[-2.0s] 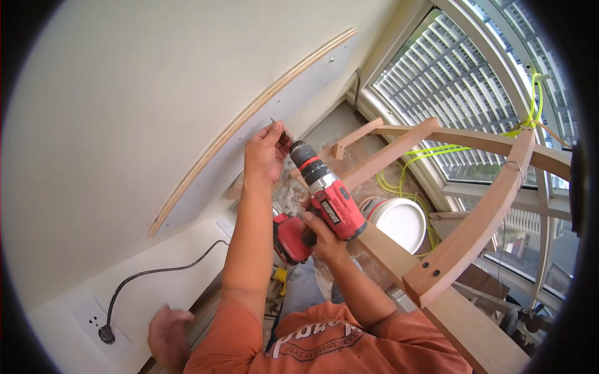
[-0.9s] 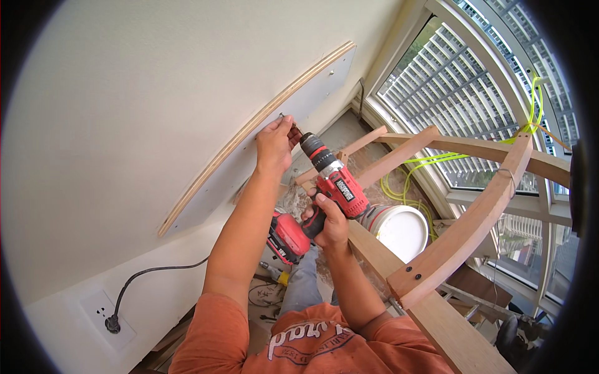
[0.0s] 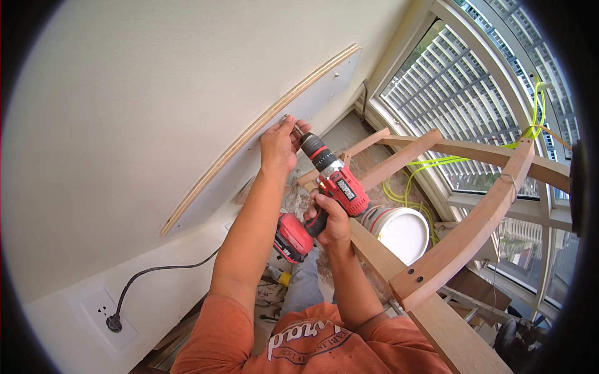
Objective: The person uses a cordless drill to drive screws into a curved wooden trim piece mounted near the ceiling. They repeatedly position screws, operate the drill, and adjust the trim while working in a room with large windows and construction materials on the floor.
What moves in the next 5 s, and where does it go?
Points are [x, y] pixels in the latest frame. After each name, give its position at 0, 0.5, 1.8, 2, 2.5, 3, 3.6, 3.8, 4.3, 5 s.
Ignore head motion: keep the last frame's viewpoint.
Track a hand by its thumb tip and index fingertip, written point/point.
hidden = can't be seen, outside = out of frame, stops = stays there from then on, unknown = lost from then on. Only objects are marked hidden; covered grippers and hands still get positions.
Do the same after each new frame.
red cordless drill: [333, 189] [333, 192] [327, 246] [333, 254] [332, 252] [320, 249] [319, 240] [318, 240] [307, 244] [291, 243]
dark metal screw: hidden hidden hidden hidden hidden hidden [275, 194] [275, 194] [262, 204] [245, 196]
left hand: [290, 118]/[294, 119] [269, 154]/[271, 150] [281, 237]/[282, 237] [271, 230]/[272, 230] [269, 229]/[268, 231] [269, 228]/[267, 220] [270, 192]/[274, 191] [272, 191]/[275, 192] [259, 200]/[263, 198] [249, 196]/[254, 196]
right hand: [322, 196]/[318, 189] [319, 199]/[317, 189] [320, 258]/[319, 249] [328, 264]/[328, 257] [327, 262]/[328, 257] [316, 262]/[312, 253] [310, 253]/[308, 238] [310, 255]/[308, 239] [302, 259]/[299, 244] [283, 257]/[281, 245]

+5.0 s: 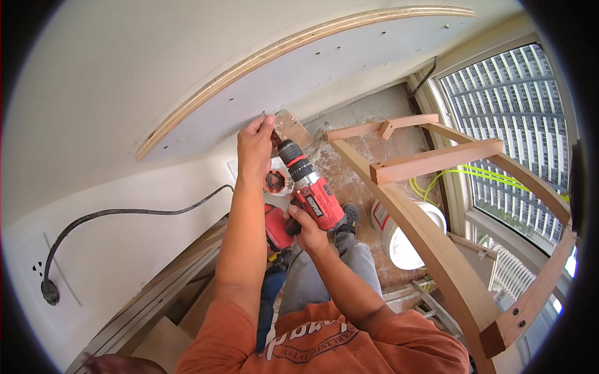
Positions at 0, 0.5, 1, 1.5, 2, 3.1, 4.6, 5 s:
red cordless drill: [309, 194] [340, 193] [350, 182] [348, 172] [348, 167] [349, 169] [354, 226] [341, 220]
dark metal screw: [266, 115] [312, 100] [319, 91] [316, 89] [319, 89] hidden hidden hidden
left hand: [272, 117]/[278, 120] [318, 104]/[322, 107] [326, 96]/[329, 99] [320, 90]/[324, 93] [297, 113]/[300, 113] [271, 214]/[274, 209] [278, 182]/[277, 183] [274, 185]/[272, 185]
right hand: [292, 210]/[295, 194] [321, 203]/[327, 183] [332, 190]/[337, 171] [328, 179]/[330, 164] [328, 169]/[327, 167] [328, 179]/[333, 163] [346, 237]/[347, 228] [332, 231]/[332, 221]

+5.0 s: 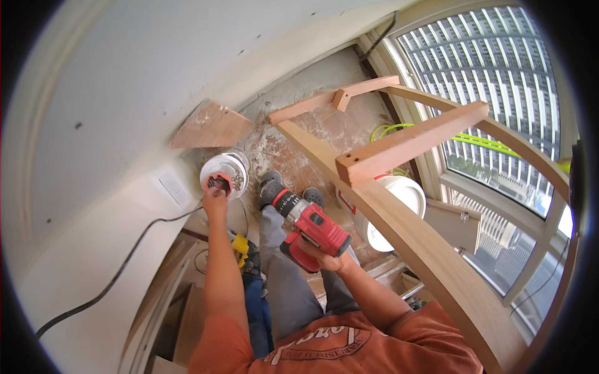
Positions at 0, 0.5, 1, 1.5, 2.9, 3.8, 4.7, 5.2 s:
red cordless drill: [311, 227] [316, 211] [322, 201] [335, 194] [361, 152] stops
dark metal screw: hidden [242, 109] [269, 54] [280, 51] [309, 32] [313, 30] [316, 28] [320, 28]
left hand: [224, 188]/[222, 188] [236, 114]/[239, 114] [275, 69]/[276, 71] [278, 60]/[282, 64] [316, 44]/[318, 46] [318, 40]/[321, 43] [320, 39]/[322, 44] [340, 55]/[339, 59]
right hand: [302, 244]/[299, 230] [301, 239]/[299, 209] [302, 229]/[295, 195] [308, 215]/[298, 190] [357, 161]/[332, 146] [355, 162]/[335, 152] [353, 157]/[335, 153] [357, 153]/[335, 150]

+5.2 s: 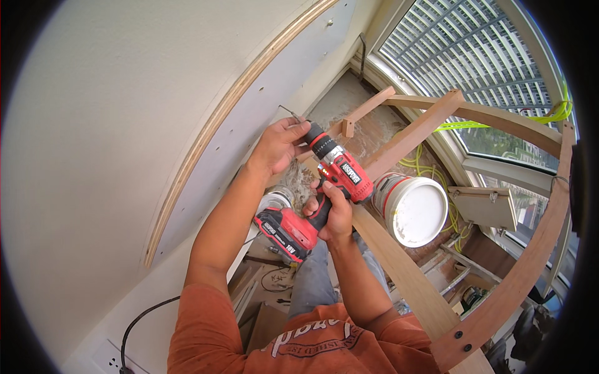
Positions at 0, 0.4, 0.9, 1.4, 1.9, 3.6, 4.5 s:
red cordless drill: [335, 178] [320, 173] [322, 193] [307, 212] [342, 170] [344, 163] [341, 157]
left hand: [303, 121]/[307, 120] [298, 135]/[300, 135] [309, 236]/[305, 187] [320, 240]/[307, 215] [351, 190]/[326, 174] [352, 186]/[331, 174] [351, 181]/[331, 169]
right hand: [330, 183]/[317, 185] [312, 178]/[301, 181] [307, 214]/[309, 198] [345, 259]/[340, 244] [353, 159]/[342, 154] [352, 171]/[345, 149] [348, 163]/[342, 140]

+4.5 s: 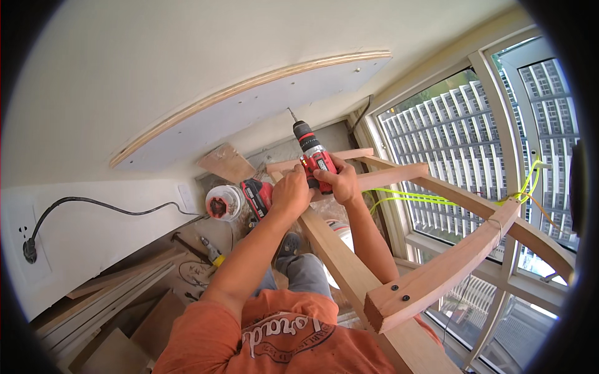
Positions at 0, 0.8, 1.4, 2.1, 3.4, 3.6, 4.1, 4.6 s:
red cordless drill: [313, 168] [309, 162] [309, 160] [290, 174] [210, 264] [215, 266] [221, 294] [181, 261]
left hand: [311, 191]/[300, 175] [312, 184]/[300, 169] [308, 183]/[294, 166] [290, 196]/[279, 179] [220, 280]/[216, 277] [223, 283]/[218, 277] [232, 307]/[221, 299] [196, 275]/[187, 264]
right hand: [318, 172]/[320, 157] [316, 167]/[317, 151] [314, 165]/[318, 149] [343, 166]/[332, 158] [214, 110]/[257, 108] [193, 122]/[242, 114] [197, 106]/[234, 105] [201, 106]/[225, 109]

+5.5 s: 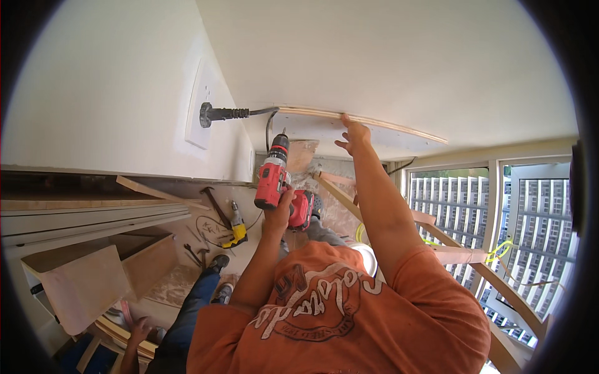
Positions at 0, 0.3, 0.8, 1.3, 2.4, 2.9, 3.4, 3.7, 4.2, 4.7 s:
red cordless drill: [276, 182] [279, 175] [278, 173] [280, 174] [285, 177] [290, 175] [289, 177] [288, 179] [288, 187] [284, 190]
dark metal screw: hidden hidden [288, 118] [288, 118] [286, 118] [289, 118] [288, 118] [286, 121] [285, 125] [316, 141]
left hand: [291, 189]/[290, 188] [295, 184]/[291, 177] [294, 182]/[293, 179] [296, 179]/[295, 178] [300, 174]/[298, 169] [307, 175]/[305, 171] [308, 178]/[305, 174] [308, 179]/[305, 175] [307, 188]/[305, 183] [303, 196]/[298, 185]
right hand: [343, 115]/[347, 122] [344, 115]/[348, 122] [345, 116]/[350, 121] [345, 115]/[350, 121] [344, 114]/[349, 122] [346, 115]/[351, 123] [347, 114]/[351, 125] [301, 130]/[306, 132] [283, 123]/[281, 127] [310, 146]/[308, 147]

